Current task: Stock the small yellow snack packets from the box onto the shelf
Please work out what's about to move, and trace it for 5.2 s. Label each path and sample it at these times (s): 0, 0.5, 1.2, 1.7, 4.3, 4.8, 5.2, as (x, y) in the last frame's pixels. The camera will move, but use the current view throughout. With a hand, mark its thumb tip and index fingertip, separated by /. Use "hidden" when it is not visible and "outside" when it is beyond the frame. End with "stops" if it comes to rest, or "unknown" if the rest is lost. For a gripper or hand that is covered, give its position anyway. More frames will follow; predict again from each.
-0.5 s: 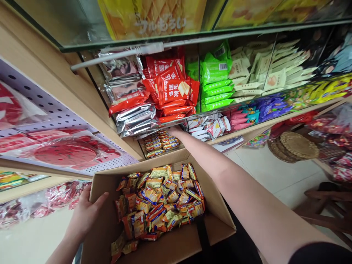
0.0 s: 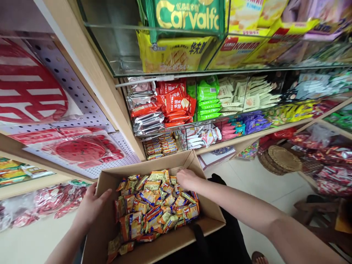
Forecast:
open cardboard box of snack packets: (154, 211) (154, 213) (151, 224) (151, 224) (155, 215) (157, 212) (158, 211)
left hand: (112, 188)/(103, 184) (106, 192)/(96, 181) (150, 198)/(144, 197) (151, 191)/(153, 185) (119, 191)/(113, 189) stops

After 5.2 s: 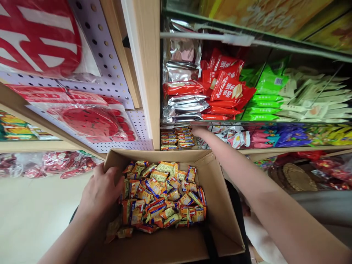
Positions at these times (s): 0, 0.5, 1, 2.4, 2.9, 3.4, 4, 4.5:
open cardboard box of snack packets: (164, 205) (160, 207) (160, 215) (161, 202) (161, 199) (159, 195) (158, 195) (160, 204)
left hand: (124, 175)/(117, 171) (122, 178)/(116, 173) (153, 188)/(154, 180) (108, 184)/(103, 173) (106, 187)/(103, 174) (108, 182)/(102, 171) (112, 183)/(107, 173) (116, 189)/(107, 169)
right hand: (189, 128)/(189, 129) (168, 172)/(164, 170) (169, 191)/(162, 184) (198, 135)/(194, 134) (188, 134)/(187, 135) (185, 137)/(188, 135) (182, 191)/(183, 188) unknown

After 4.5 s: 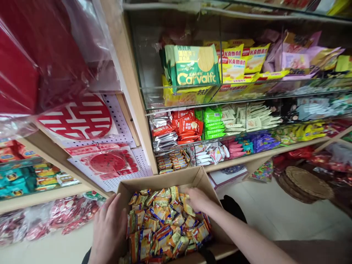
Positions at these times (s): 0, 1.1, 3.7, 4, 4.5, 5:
small yellow snack packet: hidden hidden hidden hidden (178, 219) (174, 207)
left hand: (130, 208)/(123, 195) (165, 205)/(168, 221) (126, 206)/(118, 199) (127, 207)/(121, 199) (128, 206)/(121, 200) (146, 208)/(140, 194)

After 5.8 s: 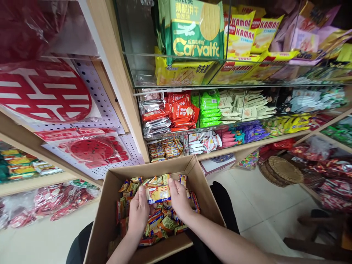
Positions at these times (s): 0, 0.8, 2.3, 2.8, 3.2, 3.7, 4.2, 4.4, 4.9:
open cardboard box of snack packets: (155, 211) (158, 205) (157, 204) (158, 202) (160, 201) (160, 203) (159, 200) (158, 199) (158, 208)
small yellow snack packet: (158, 194) (177, 159) hidden hidden hidden hidden hidden hidden hidden
left hand: (144, 186)/(151, 194) (126, 185)/(122, 175) (112, 187)/(104, 175) (113, 188)/(104, 176) (114, 188)/(103, 175) (113, 188)/(103, 175) (114, 189)/(104, 176) stops
right hand: (171, 178)/(169, 190) (176, 169)/(175, 163) unknown

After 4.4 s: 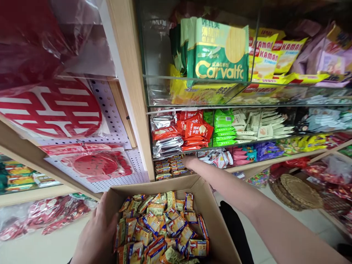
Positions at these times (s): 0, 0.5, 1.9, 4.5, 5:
open cardboard box of snack packets: (164, 226) (164, 239) (162, 247) (156, 222) (153, 214)
left hand: (116, 209)/(107, 193) (119, 211)/(108, 193) (160, 225)/(160, 224) (103, 233)/(103, 208) (104, 235)/(104, 209)
right hand: (183, 167)/(184, 164) (179, 188)/(178, 188) (178, 212)/(178, 224) unknown

